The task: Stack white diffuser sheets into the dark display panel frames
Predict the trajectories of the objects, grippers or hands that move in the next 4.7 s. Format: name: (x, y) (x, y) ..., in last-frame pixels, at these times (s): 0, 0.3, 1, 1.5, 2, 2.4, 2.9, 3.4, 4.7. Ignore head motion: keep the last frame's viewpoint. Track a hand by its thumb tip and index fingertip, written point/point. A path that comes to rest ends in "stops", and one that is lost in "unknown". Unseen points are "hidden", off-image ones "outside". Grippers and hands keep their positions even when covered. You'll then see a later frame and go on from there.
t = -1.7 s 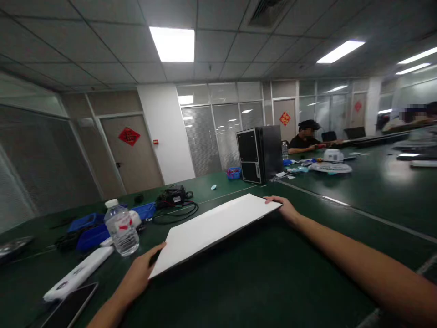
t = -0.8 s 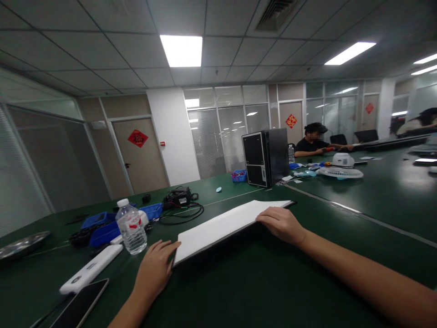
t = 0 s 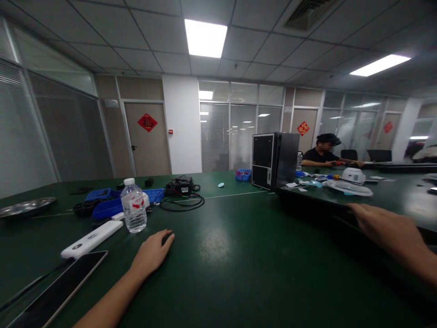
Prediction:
dark display panel frame: (338, 214) (301, 224) (222, 246) (223, 242) stops
opaque white sheet: hidden hidden (361, 224) (356, 222) (311, 218) (255, 225) (243, 232) (234, 236) (234, 236)
translucent diffuser sheet: hidden hidden (370, 226) (370, 226) (370, 226) (370, 226) (370, 226) (374, 228) (265, 227)
left hand: (173, 235)/(171, 232) (174, 233)/(172, 232) (180, 240)/(180, 231) (172, 238)/(171, 231) (170, 235)/(177, 226) (173, 234)/(177, 228) (183, 241)/(179, 229) (179, 244)/(178, 233) unknown

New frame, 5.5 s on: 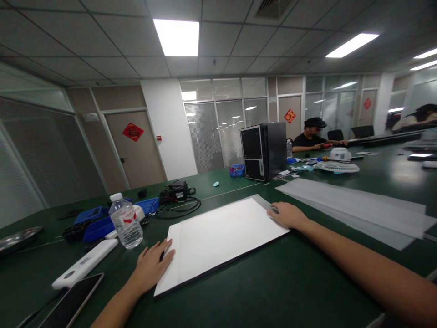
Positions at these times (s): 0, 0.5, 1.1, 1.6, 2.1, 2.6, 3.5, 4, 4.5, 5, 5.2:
translucent diffuser sheet: (227, 234) (220, 238) (221, 238) (220, 242) (220, 242) (220, 242) hidden hidden hidden hidden hidden
translucent diffuser sheet: (355, 206) (355, 206) (355, 206) (350, 206) (345, 207) (261, 219) (251, 226) (237, 233) (233, 233) (223, 239) (222, 238)
right hand: (268, 212)/(271, 206) (263, 218)/(263, 210) (268, 210)/(266, 207) (302, 203)/(309, 202) (290, 203)/(291, 200) (266, 232)/(260, 232) (267, 245)/(257, 246) (272, 208)/(268, 207) (279, 205)/(279, 206) (271, 209)/(268, 209) (270, 210)/(266, 209)

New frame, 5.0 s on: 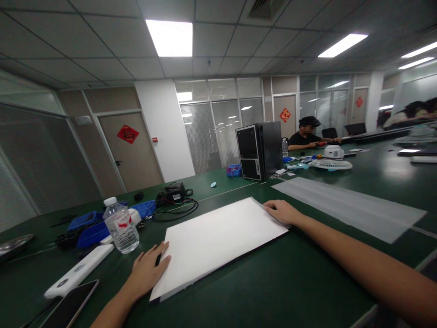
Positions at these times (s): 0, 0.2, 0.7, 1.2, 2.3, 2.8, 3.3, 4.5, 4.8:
translucent diffuser sheet: (352, 204) (352, 204) (352, 204) (352, 206) (248, 222) (235, 230) (232, 231) (222, 240) (222, 241)
right hand: (266, 208)/(263, 208) (265, 210)/(262, 208) (265, 214)/(261, 209) (288, 202)/(295, 197) (259, 230)/(249, 227) (267, 208)/(263, 204) (276, 201)/(277, 200) (269, 205)/(267, 207) (269, 205)/(267, 207)

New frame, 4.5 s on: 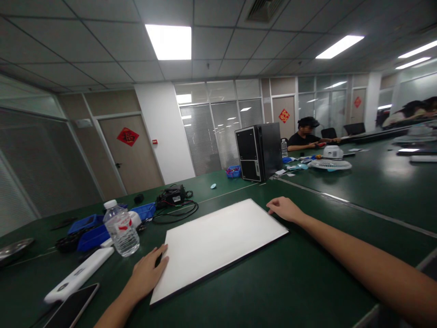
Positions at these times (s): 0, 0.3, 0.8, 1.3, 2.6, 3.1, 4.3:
dark display panel frame: (218, 245) (218, 245) (218, 245) (216, 242) (216, 229) (216, 229) (316, 197)
translucent diffuser sheet: (218, 241) (218, 242) (217, 242) (214, 236) (213, 222) (213, 221) (291, 186)
left hand: (166, 257)/(166, 246) (165, 257)/(167, 246) (165, 257)/(167, 246) (164, 257)/(166, 246) (158, 255)/(167, 241) (160, 254)/(165, 237) (158, 262)/(166, 253)
right hand: (268, 206)/(267, 208) (268, 206)/(267, 208) (268, 212)/(263, 209) (272, 211)/(263, 200) (272, 203)/(270, 198) (259, 211)/(249, 210) (333, 197)/(319, 189)

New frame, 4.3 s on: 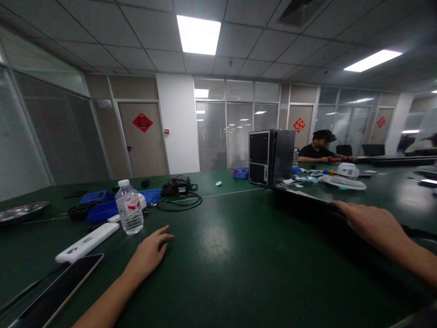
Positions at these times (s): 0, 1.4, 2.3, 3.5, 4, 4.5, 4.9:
dark display panel frame: (335, 211) (223, 236) stops
translucent diffuser sheet: hidden hidden hidden (345, 220) (345, 220) (348, 222) (272, 220)
translucent diffuser sheet: (307, 196) (337, 220) (287, 210) (228, 235) stops
left hand: (166, 244)/(173, 238) (178, 243)/(179, 238) (162, 239)/(168, 225) (172, 239)/(174, 233) (162, 236)/(169, 229) (158, 239)/(167, 228) (161, 238)/(169, 231)
right hand: (351, 215)/(336, 204) (296, 215)/(311, 208) (278, 219)/(272, 216) (244, 266)/(234, 242) (263, 220)/(257, 210) (302, 209)/(306, 214) (271, 223)/(270, 224)

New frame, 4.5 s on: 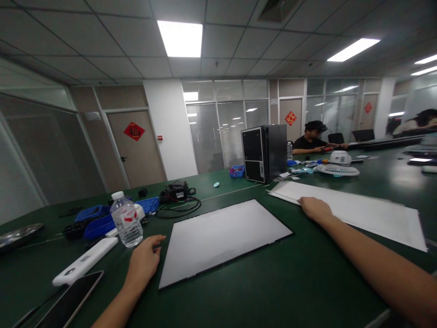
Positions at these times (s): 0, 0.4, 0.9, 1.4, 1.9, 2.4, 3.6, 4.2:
translucent diffuser sheet: hidden (330, 210) (330, 210) (330, 210) (330, 210) (337, 210) (257, 225) (231, 238)
translucent diffuser sheet: (341, 210) (267, 216) (240, 228) (223, 234) (222, 236) (223, 237) (223, 237) hidden
left hand: (155, 249)/(164, 237) (159, 248)/(167, 240) (166, 248)/(173, 243) (176, 249)/(172, 241) stops
right hand: (297, 201)/(301, 206) (268, 220)/(267, 220) (269, 218)/(267, 216) (261, 227)/(259, 226) (265, 226)/(260, 224) (301, 205)/(303, 203) (267, 223)/(262, 216) (272, 221)/(269, 221)

